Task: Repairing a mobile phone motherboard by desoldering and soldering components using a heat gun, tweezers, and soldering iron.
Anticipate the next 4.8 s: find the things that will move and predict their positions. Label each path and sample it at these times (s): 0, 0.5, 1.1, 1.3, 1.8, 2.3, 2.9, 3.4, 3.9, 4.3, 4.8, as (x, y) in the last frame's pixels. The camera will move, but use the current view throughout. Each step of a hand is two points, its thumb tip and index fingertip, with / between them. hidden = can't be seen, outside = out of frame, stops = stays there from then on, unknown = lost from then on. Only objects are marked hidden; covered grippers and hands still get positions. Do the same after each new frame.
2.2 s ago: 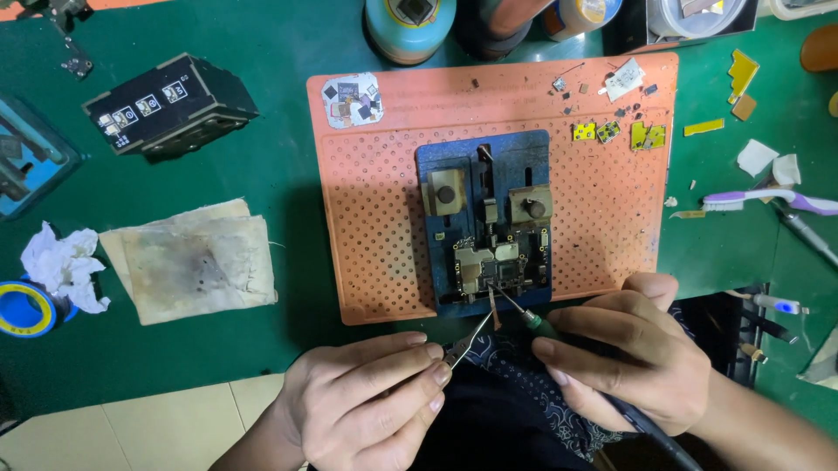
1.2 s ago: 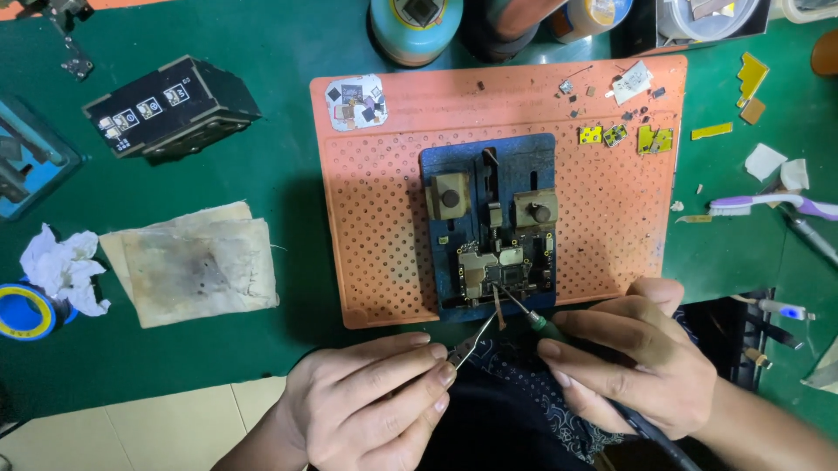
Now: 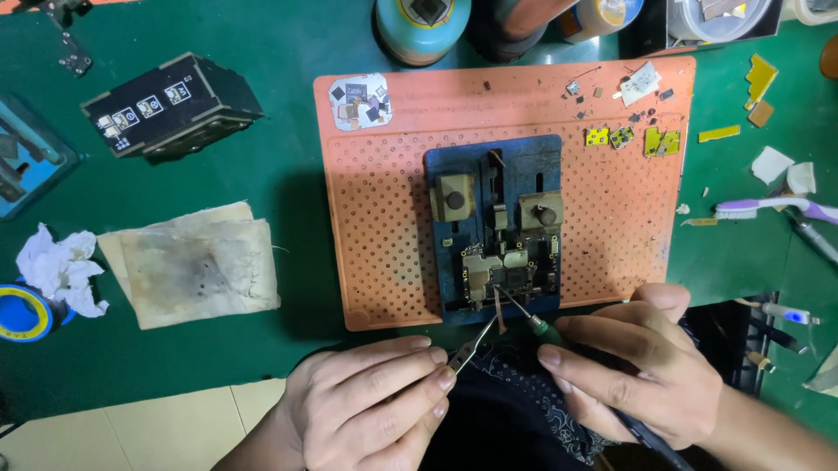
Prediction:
left hand: (447, 406)/(432, 415) (443, 402)/(438, 407) (440, 401)/(432, 412) (442, 403)/(431, 415) (442, 406)/(429, 415) (442, 403)/(438, 403) (444, 403)/(438, 407) (443, 407)/(434, 413) (446, 405)/(444, 401) (450, 408)/(443, 411) (448, 405)/(438, 411)

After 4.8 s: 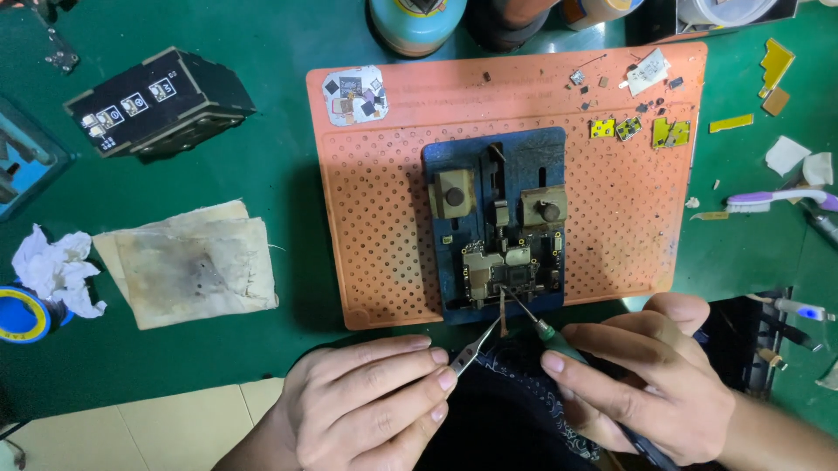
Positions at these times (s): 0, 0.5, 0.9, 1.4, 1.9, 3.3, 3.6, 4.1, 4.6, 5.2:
metal tweezers: (465, 357) (462, 364) (463, 363) (459, 366) (460, 366) (456, 368) (458, 373) (467, 369) stops
copper desoldering wick strip: (503, 315) (501, 321) (502, 319) (498, 322) (500, 325) (495, 327) (499, 333) (507, 328) stops
right hand: (566, 387)/(552, 363) (567, 387)/(551, 365) (567, 388)/(551, 367) (566, 392)/(547, 369) (557, 395)/(542, 370) (554, 396)/(536, 372) (562, 403)/(542, 377) (566, 401)/(554, 376) (567, 394)/(549, 369) (569, 395)/(557, 369)

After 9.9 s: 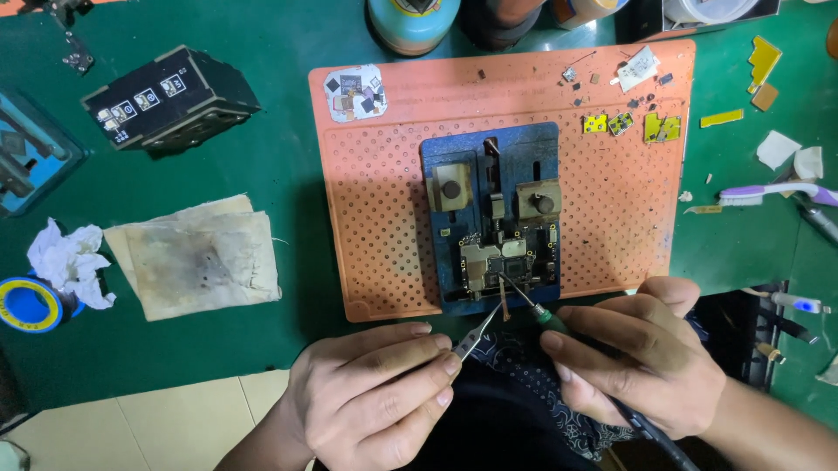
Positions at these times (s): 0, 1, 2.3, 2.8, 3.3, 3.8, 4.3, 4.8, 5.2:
metal tweezers: (466, 344) (464, 347) (458, 351) (456, 350) (458, 350) (454, 351) (455, 360) (461, 362) (465, 355)
soldering iron with green grip: (598, 369) (594, 375) (589, 381) (586, 376) (587, 376) (583, 376) (584, 389) (605, 391) (598, 386)
copper desoldering wick strip: (504, 301) (502, 306) (497, 311) (494, 309) (495, 308) (492, 308) (493, 317) (501, 322) (505, 314)
left hand: (456, 393)/(437, 402) (453, 393)/(437, 402) (449, 396)/(429, 404) (448, 391)/(427, 402) (452, 389)/(430, 403) (446, 391)/(426, 405) (446, 404)/(426, 414) (448, 408)/(432, 416) (454, 404)/(436, 412)
right hand: (566, 378)/(550, 344) (565, 383)/(548, 352) (556, 386)/(542, 358) (554, 384)/(539, 351) (552, 378)/(538, 351) (548, 382)/(534, 351) (552, 394)/(534, 362) (570, 395)/(560, 369) (568, 391)/(552, 362)

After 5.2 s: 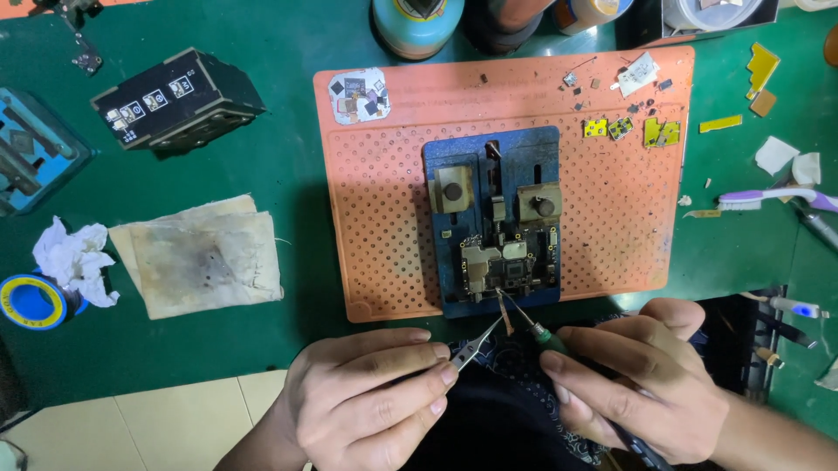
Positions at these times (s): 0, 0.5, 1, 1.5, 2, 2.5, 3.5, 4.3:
right hand: (567, 392)/(551, 363) (563, 394)/(545, 358) (565, 389)/(549, 357) (558, 378)/(547, 350) stops

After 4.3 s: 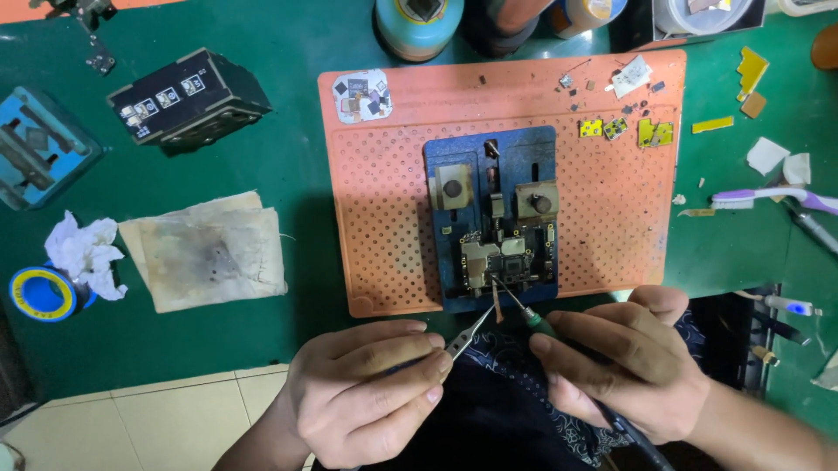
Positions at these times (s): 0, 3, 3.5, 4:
metal tweezers: (458, 344) (352, 316) outside (781, 405)
left hand: (450, 384)/(430, 392) (371, 299)/(364, 291) outside (801, 382)/(754, 413)

